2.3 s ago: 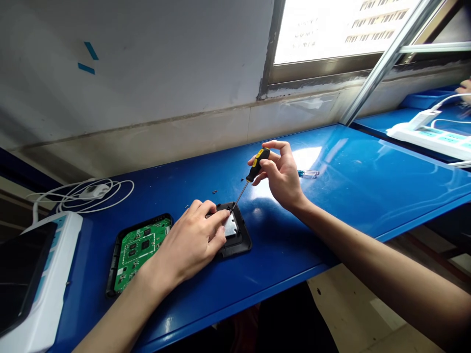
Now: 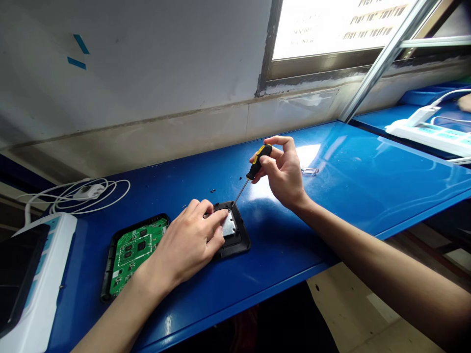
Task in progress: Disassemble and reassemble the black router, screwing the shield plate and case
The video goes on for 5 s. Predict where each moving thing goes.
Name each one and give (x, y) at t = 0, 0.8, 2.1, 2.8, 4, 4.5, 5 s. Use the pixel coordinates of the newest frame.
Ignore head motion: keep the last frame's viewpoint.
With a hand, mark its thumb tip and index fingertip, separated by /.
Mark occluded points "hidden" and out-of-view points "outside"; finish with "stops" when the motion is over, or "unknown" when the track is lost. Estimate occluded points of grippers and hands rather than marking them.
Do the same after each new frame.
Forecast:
black and yellow screwdriver: (252, 173) (248, 173) (221, 183) (220, 183) (217, 185) (217, 183) (218, 187)
right hand: (258, 157)/(269, 145) (254, 158)/(263, 145) (216, 174)/(210, 154) (232, 162)/(208, 157) (212, 175)/(204, 152) (214, 174)/(201, 148) (213, 180)/(195, 156)

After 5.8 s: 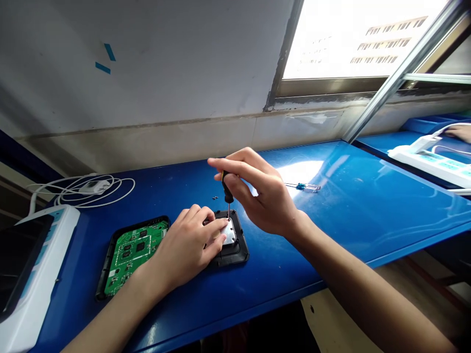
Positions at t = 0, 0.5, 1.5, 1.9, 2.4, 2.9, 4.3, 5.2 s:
black and yellow screwdriver: (228, 192) (234, 192) (226, 191) (227, 191) (225, 192) (233, 180) (236, 181) (233, 189)
small black screw: hidden hidden hidden hidden hidden hidden (209, 220) (208, 232)
left hand: (221, 234)/(227, 224) (221, 234)/(227, 225) (221, 234)/(228, 225) (220, 235)/(228, 227) (221, 234)/(229, 225) (172, 190)/(184, 194) (183, 206)/(196, 215) (183, 213)/(201, 225)
right hand: (225, 177)/(207, 166) (235, 171)/(215, 163) (208, 191)/(209, 179) (228, 180)/(218, 163) (227, 180)/(218, 166) (240, 173)/(250, 153) (243, 164)/(248, 155) (238, 170)/(241, 163)

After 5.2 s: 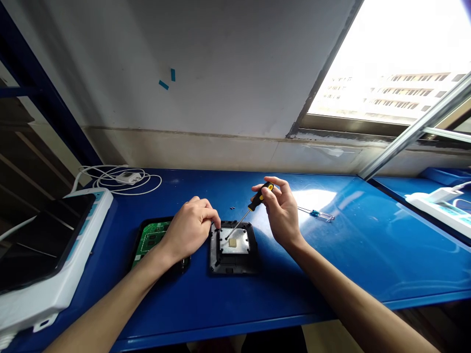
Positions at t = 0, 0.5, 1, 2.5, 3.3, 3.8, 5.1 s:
black and yellow screwdriver: (255, 203) (275, 210) (273, 215) (273, 215) (278, 214) (272, 218) (280, 225)
small black screw: (227, 238) (253, 239) (249, 251) (249, 250) (253, 247) (264, 245) (262, 249)
left hand: (205, 216)/(219, 231) (227, 232)/(237, 239) (231, 237)/(234, 252) (234, 244)/(245, 253) (237, 244)/(245, 252) (237, 244)/(246, 252) (233, 245)/(246, 255)
right hand: (264, 187)/(266, 181) (284, 194)/(284, 190) (281, 198)/(281, 193) (282, 197)/(281, 193) (287, 199)/(289, 189) (262, 226)/(266, 205) (276, 222)/(285, 203)

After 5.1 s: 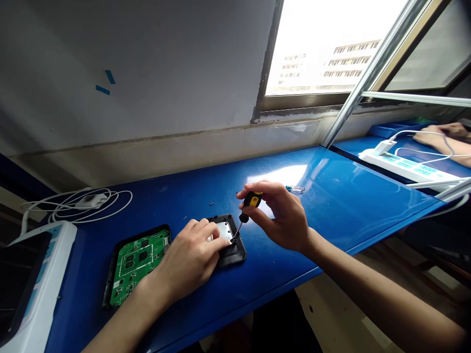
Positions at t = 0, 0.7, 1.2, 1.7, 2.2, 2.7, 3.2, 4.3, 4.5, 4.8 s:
black and yellow screwdriver: (246, 213) (253, 207) (253, 208) (255, 208) (256, 206) (258, 206) (257, 206) (263, 199) stops
small black screw: (233, 240) (234, 239) (234, 240) (235, 238) (235, 236) (236, 237) (232, 238) (222, 223) (212, 218) (212, 216)
left hand: (214, 241)/(229, 246) (212, 243)/(229, 244) (215, 242)/(230, 244) (221, 245)/(232, 247) (219, 244)/(232, 246) (222, 246)/(232, 250) (225, 241)/(228, 242) (217, 226)/(216, 229) (212, 217)/(208, 220) (213, 215)/(207, 216)
right hand: (244, 210)/(245, 191) (258, 196)/(262, 181) (258, 198)/(264, 183) (259, 199)/(265, 184) (260, 197)/(267, 183) (262, 194)/(270, 182) (262, 194)/(269, 182) (278, 187)/(287, 181) stops

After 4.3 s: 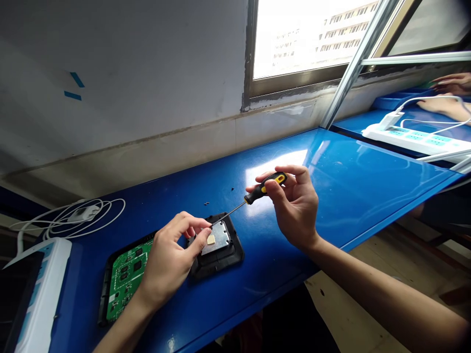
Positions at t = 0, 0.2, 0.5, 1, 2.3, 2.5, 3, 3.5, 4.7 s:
black and yellow screwdriver: (253, 196) (254, 193) (253, 193) (254, 193) (252, 199) (250, 201) (249, 202) (234, 206) (221, 214)
small black screw: (211, 226) (203, 220) (201, 219) (205, 219) (225, 239) (224, 241) (225, 242) (220, 242) (209, 255)
left hand: (209, 229)/(209, 231) (202, 220)/(200, 222) (202, 218)/(198, 219) (204, 220)/(201, 221) (211, 247)/(224, 248) stops
right hand: (267, 181)/(278, 173) (269, 179)/(281, 173) (269, 180)/(281, 174) (268, 182)/(280, 175) (255, 183)/(263, 171) (253, 185)/(260, 171) (252, 189)/(259, 173) (240, 197)/(235, 172) (229, 201)/(215, 186)

